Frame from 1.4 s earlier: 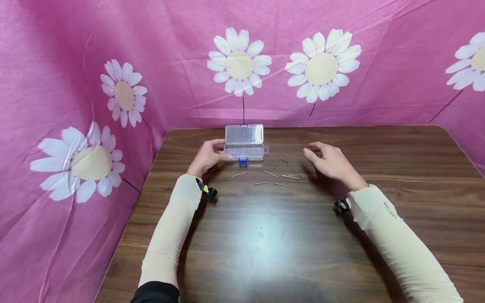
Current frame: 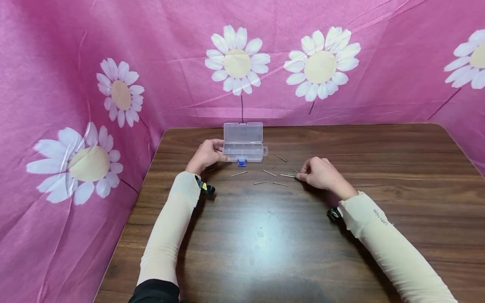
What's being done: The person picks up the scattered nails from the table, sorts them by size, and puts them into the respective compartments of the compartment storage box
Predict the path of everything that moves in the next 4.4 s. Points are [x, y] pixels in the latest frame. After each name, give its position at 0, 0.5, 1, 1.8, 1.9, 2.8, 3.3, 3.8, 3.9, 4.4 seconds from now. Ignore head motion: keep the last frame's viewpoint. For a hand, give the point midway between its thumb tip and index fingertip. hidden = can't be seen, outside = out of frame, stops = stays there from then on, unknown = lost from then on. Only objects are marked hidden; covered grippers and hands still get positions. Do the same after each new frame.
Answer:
silver metal nail: [295, 172] [296, 172] [299, 168] [287, 160] [284, 159] [266, 154] [258, 154] [254, 155] stops
right hand: [306, 178] [311, 177] [311, 172] [299, 159] [297, 159] [276, 154] [267, 153] stops

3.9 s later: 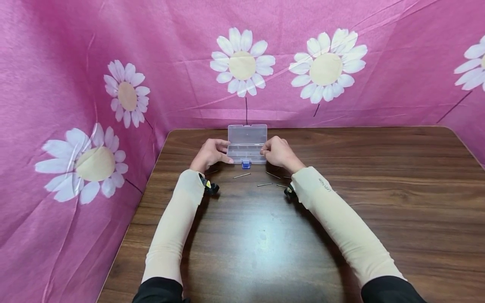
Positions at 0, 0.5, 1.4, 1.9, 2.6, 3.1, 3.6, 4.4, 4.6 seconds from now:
silver metal nail: [285, 160] [285, 160] [285, 160] [284, 160] [281, 152] [271, 151] [262, 148] [255, 154] [255, 155]
right hand: [267, 153] [269, 152] [291, 158] [296, 163] [294, 157] [283, 152] [272, 151] [265, 154] [265, 155]

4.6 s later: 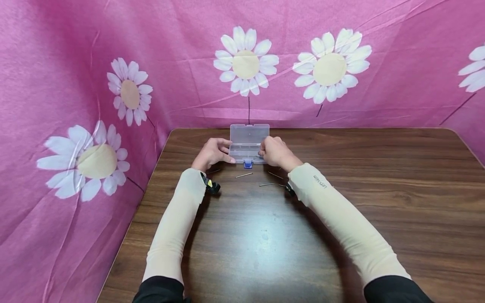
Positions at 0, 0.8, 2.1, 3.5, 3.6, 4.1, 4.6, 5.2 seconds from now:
silver metal nail: [294, 179] [294, 179] [295, 178] [285, 165] [282, 162] [268, 152] [256, 145] [247, 146]
right hand: [267, 154] [279, 161] [309, 183] [301, 166] [297, 164] [282, 155] [269, 147] [263, 145]

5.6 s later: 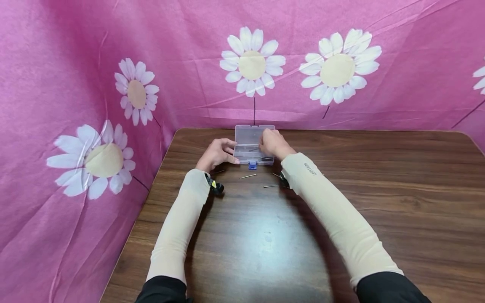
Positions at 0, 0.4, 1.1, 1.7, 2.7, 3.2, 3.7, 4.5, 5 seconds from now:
silver metal nail: [249, 176] [249, 176] [249, 176] [247, 177] [254, 157] [255, 149] [253, 148] [253, 149] hidden
right hand: [267, 148] [266, 148] [263, 166] [260, 179] [268, 158] [270, 150] [270, 148] [269, 148] [274, 153]

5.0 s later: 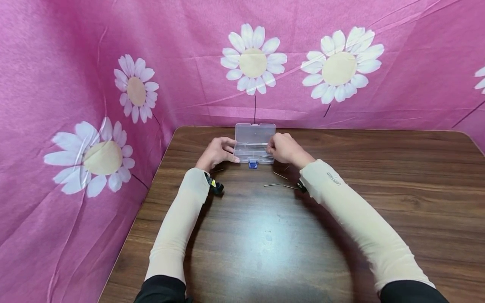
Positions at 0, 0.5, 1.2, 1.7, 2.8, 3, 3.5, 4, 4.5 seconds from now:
silver metal nail: [280, 175] [280, 175] [279, 174] [278, 175] [268, 156] [265, 155] [261, 154] stops
right hand: [275, 152] [285, 165] [293, 178] [292, 177] [281, 156] [278, 154] [274, 154] [275, 155] [279, 157]

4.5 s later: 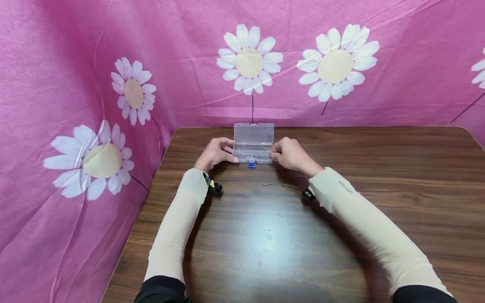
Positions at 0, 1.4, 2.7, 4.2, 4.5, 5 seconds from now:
silver metal nail: [289, 185] [288, 186] [271, 160] [259, 156] stops
right hand: [277, 156] [299, 189] [285, 160] [270, 154] [273, 152] [280, 156]

